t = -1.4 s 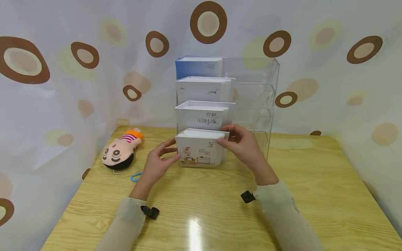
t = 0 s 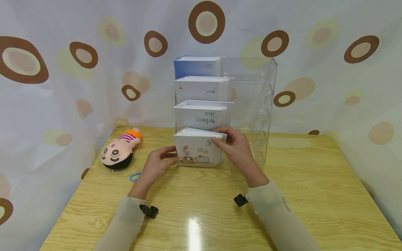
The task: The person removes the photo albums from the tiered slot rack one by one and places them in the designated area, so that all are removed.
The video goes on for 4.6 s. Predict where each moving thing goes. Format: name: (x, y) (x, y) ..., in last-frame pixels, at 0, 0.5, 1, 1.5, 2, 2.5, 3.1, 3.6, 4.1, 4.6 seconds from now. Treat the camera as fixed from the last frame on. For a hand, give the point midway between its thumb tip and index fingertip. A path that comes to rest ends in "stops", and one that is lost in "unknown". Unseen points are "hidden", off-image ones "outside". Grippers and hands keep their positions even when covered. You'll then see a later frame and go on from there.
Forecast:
white photo album with armchair and dresser illustration: (198, 149) (198, 147) (200, 146) (202, 144) (203, 142) (206, 143) (206, 161) (204, 170) (203, 178) (202, 183)
right hand: (217, 136) (218, 135) (220, 132) (223, 130) (224, 129) (229, 130) (226, 142) (225, 150) (223, 154) (220, 157)

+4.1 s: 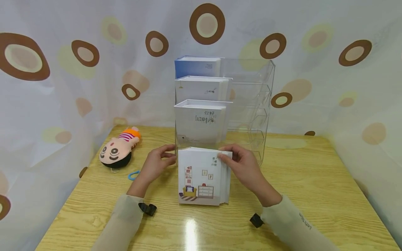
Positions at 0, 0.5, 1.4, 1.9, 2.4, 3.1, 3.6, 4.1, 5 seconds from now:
white photo album with armchair and dresser illustration: (202, 177) (201, 182) (195, 186) (192, 189) (189, 191) (187, 193) (186, 195) (186, 196) (184, 198)
right hand: (222, 153) (219, 156) (213, 161) (210, 164) (208, 166) (206, 168) (205, 172) stops

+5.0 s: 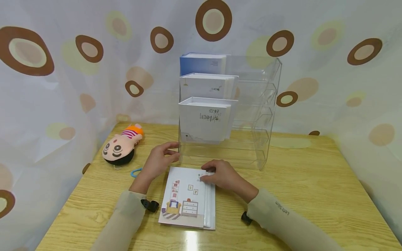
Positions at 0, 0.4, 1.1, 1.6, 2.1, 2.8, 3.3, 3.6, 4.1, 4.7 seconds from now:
right hand: (205, 172) (207, 172) (207, 171) (207, 171) (208, 166) (221, 144) (236, 126) (239, 114) (234, 105) (227, 107)

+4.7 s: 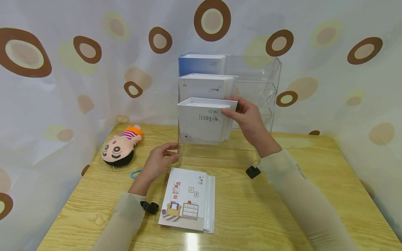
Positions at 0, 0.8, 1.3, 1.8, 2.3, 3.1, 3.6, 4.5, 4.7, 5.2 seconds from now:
white photo album with large Chinese title: (204, 122) (204, 122) (203, 122) (203, 123) (204, 122) (206, 119) (207, 118) (213, 117) (216, 118) (221, 123)
right hand: (226, 107) (224, 106) (224, 106) (223, 107) (224, 107) (227, 103) (229, 102) (237, 100) (240, 101) (244, 106)

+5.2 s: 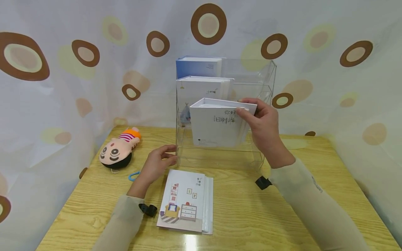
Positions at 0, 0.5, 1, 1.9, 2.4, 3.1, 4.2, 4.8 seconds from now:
white photo album with large Chinese title: (218, 125) (224, 133) (231, 144) (241, 164) (244, 175) (247, 186) (244, 204) (244, 204)
right hand: (241, 108) (248, 116) (253, 126) (263, 145) (266, 155) (270, 165) (265, 176) (267, 176)

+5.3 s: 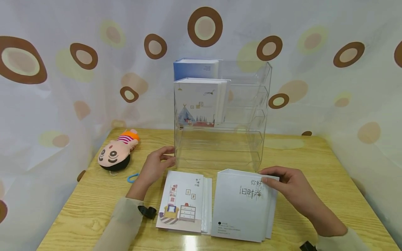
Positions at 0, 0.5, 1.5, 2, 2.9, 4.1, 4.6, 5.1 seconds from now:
white photo album with large Chinese title: (243, 206) (242, 205) (240, 203) (238, 203) (236, 203) stops
right hand: (263, 175) (261, 173) (256, 171) (250, 172) (248, 171) (244, 174) stops

